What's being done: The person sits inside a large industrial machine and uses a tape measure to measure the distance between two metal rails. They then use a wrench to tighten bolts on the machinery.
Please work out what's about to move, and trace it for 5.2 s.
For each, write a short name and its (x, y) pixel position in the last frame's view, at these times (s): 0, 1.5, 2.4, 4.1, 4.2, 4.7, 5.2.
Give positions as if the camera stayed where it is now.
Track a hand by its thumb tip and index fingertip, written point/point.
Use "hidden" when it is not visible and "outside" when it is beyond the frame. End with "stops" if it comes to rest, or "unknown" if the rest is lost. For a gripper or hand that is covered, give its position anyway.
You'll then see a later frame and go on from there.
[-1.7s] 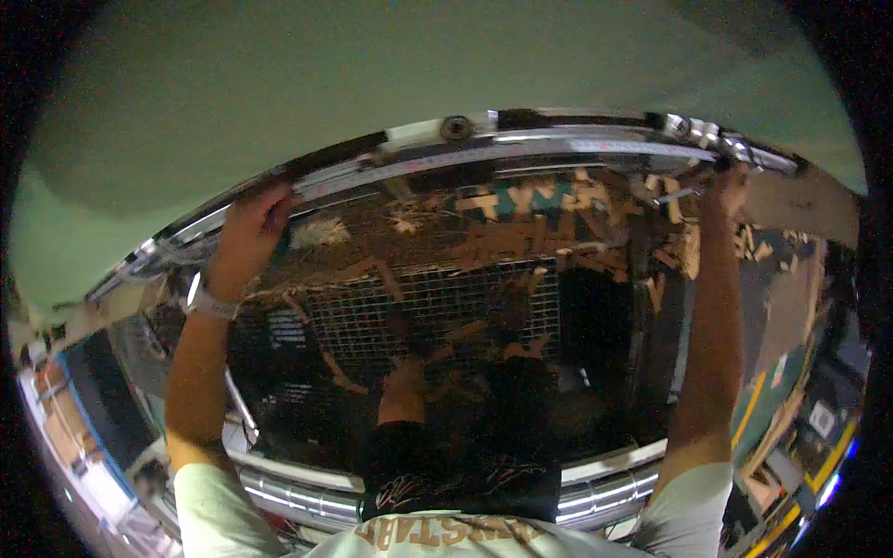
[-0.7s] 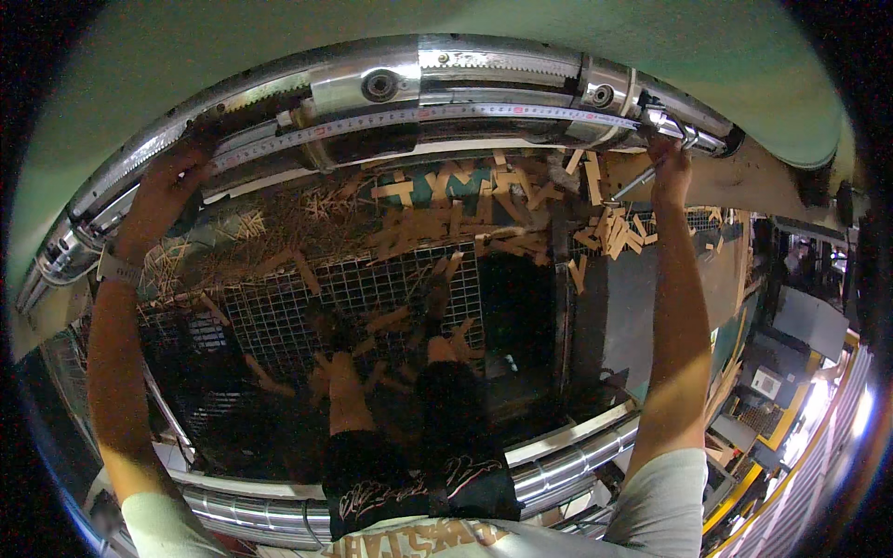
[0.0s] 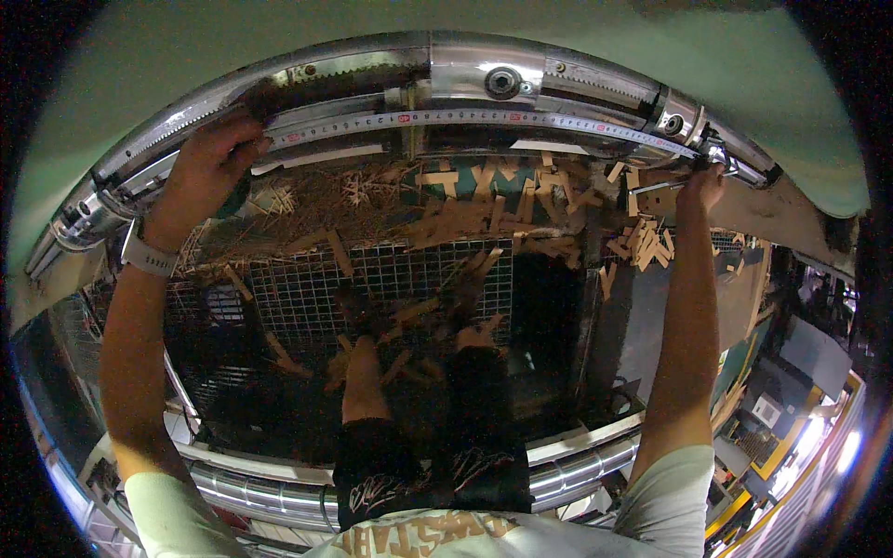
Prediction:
teal tape measure: (233, 195) (204, 203) (200, 199) (185, 206) (185, 206) (186, 201) (256, 286)
large L-shaped hex key: (659, 186) (653, 157) (642, 167) (600, 223) (600, 222) (590, 259) hidden
silver wrench with black hex tip: (719, 158) (679, 106) (686, 121) (675, 126) (674, 126) (651, 191) (495, 324)
left hand: (264, 147)/(256, 136) (212, 154)/(209, 144) (223, 155)/(222, 139) (210, 152)/(221, 140) (209, 150)/(218, 139) (214, 157)/(220, 145) (308, 239)/(298, 238)
right hand: (714, 158)/(705, 156) (686, 139)/(683, 120) (666, 153)/(663, 154) (665, 142)/(648, 152) (666, 145)/(650, 156) (642, 199)/(624, 208) (507, 333)/(506, 325)

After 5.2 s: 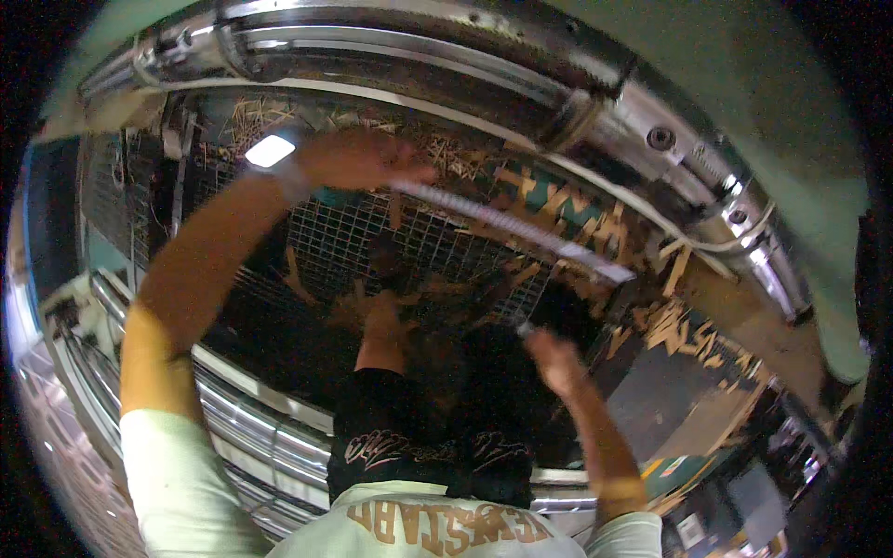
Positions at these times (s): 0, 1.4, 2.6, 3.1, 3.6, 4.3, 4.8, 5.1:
teal tape measure: (333, 194) (436, 368) (525, 392) (476, 292) (437, 215) hidden hidden hidden
large L-shaped hex key: hidden (556, 475) hidden (556, 439) (522, 309) (584, 129) (557, 118) (557, 118)
silver wrench with black hex tip: (526, 331) (566, 432) (611, 458) (574, 388) (480, 259) (528, 108) (607, 220) (667, 241)
left hand: (412, 174)/(394, 169) (512, 346)/(491, 327) (524, 409)/(521, 380) (429, 324)/(430, 312) (437, 210)/(441, 184) (479, 123)/(488, 101) (486, 115)/(488, 98) (487, 111)/(489, 92)
right hand: (534, 343)/(534, 335) (565, 450)/(556, 424) (612, 468)/(603, 454) (568, 401)/(562, 392) (479, 269)/(483, 262) (534, 122)/(538, 116) (598, 224)/(600, 224) (661, 242)/(646, 239)

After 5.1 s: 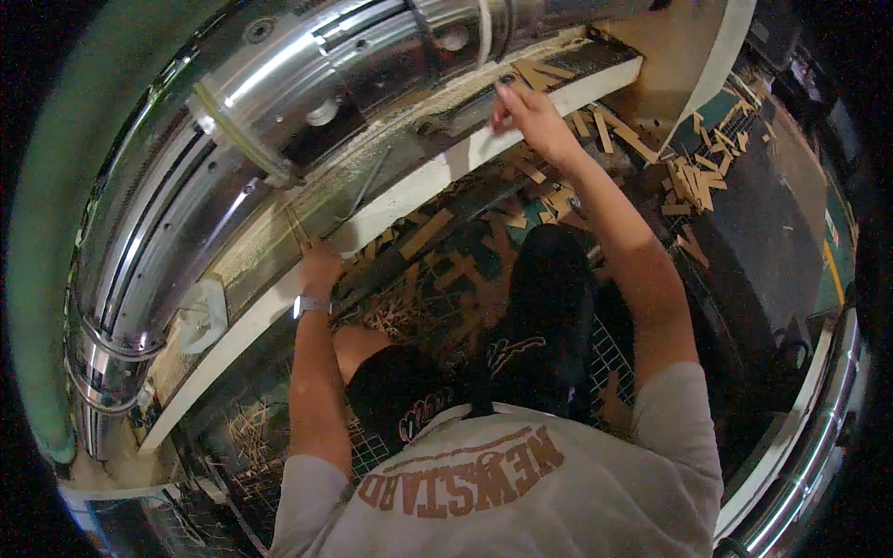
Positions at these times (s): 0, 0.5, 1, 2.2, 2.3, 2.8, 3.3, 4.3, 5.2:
silver wrench with black hex tip: (505, 86) (487, 72) (482, 87) (480, 92) (486, 92) (471, 86) (489, 73) (476, 79) (472, 97)
right hand: (502, 92)/(503, 119) (504, 63)/(487, 82) (497, 71)/(473, 72) (495, 111)/(474, 99) (502, 114)/(475, 103) (480, 100)/(484, 89) (493, 68)/(509, 74) (477, 75)/(483, 82) (486, 88)/(462, 91)

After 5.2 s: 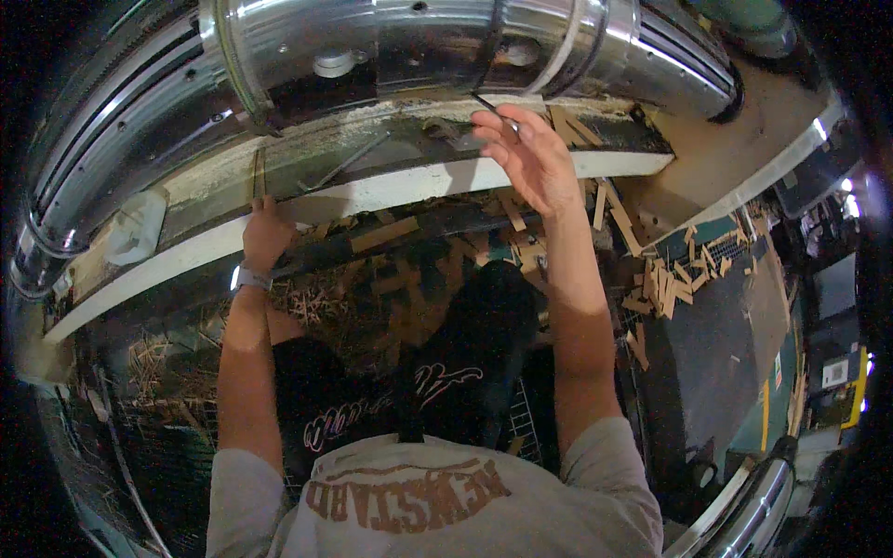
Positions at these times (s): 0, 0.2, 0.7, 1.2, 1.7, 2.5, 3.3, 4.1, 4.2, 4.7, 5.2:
silver wrench with black hex tip: (507, 121) (497, 120) (514, 118) (517, 112) (507, 110) (494, 111) (485, 116) (497, 115) (495, 114) (490, 120) (507, 109)
right hand: (527, 119)/(499, 110) (514, 118)/(501, 108) (534, 124)/(509, 101) (554, 97)/(532, 109) (521, 123)/(505, 96) (488, 132)/(495, 109) (491, 136)/(479, 113) (502, 127)/(504, 133) (502, 126)/(504, 131) (502, 128)/(511, 134) (519, 113)/(533, 134)

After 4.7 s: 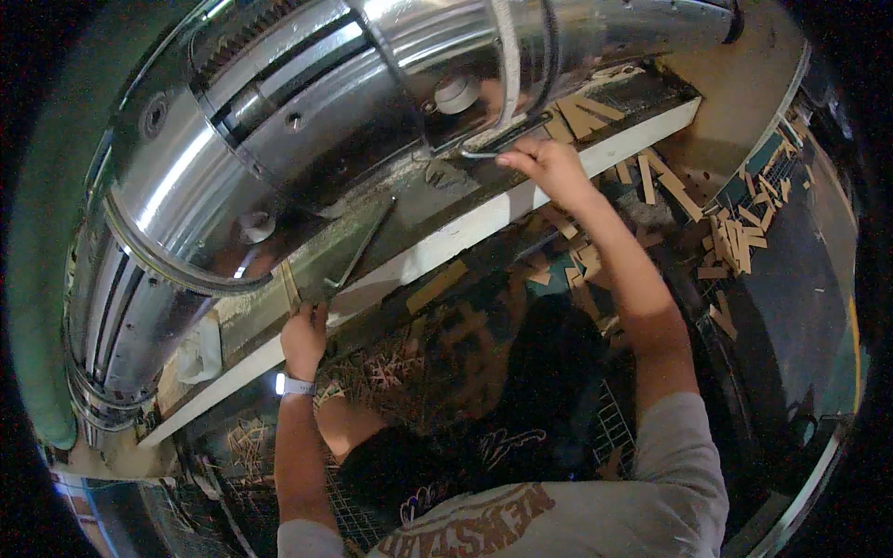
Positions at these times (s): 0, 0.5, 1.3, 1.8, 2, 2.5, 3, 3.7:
silver wrench with black hex tip: (487, 155) (499, 136) (490, 138) (482, 138) (486, 131) (487, 162) (504, 160) (504, 159)
left hand: (323, 308)/(314, 311) (325, 307)/(315, 314) (321, 306)/(315, 308) (321, 306)/(314, 311) (322, 305)/(314, 312) (326, 306)/(316, 310) (344, 301)/(334, 306) (346, 297)/(340, 297)
right hand: (502, 161)/(517, 159) (512, 139)/(540, 152) (506, 144)/(535, 148) (500, 144)/(528, 143) (507, 131)/(534, 130) (500, 176)/(507, 189) (510, 182)/(508, 207) (509, 172)/(503, 200)

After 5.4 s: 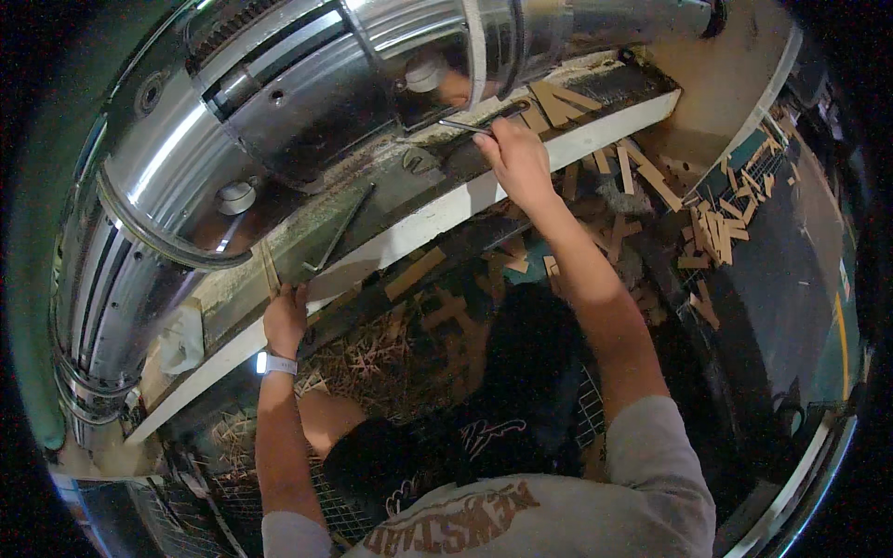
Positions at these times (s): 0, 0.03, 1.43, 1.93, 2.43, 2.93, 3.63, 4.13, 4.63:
silver wrench with black hex tip: (467, 127) (467, 126) (447, 151) (437, 141) (421, 160) (436, 179) (449, 136) (439, 152) (446, 151)
right hand: (479, 135)/(496, 137) (479, 135)/(497, 138) (473, 157)/(488, 155) (450, 153)/(458, 163) (412, 178)/(402, 201) (439, 197)/(434, 219) (470, 139)/(482, 140) (456, 161)/(464, 178) (454, 168)/(464, 182)

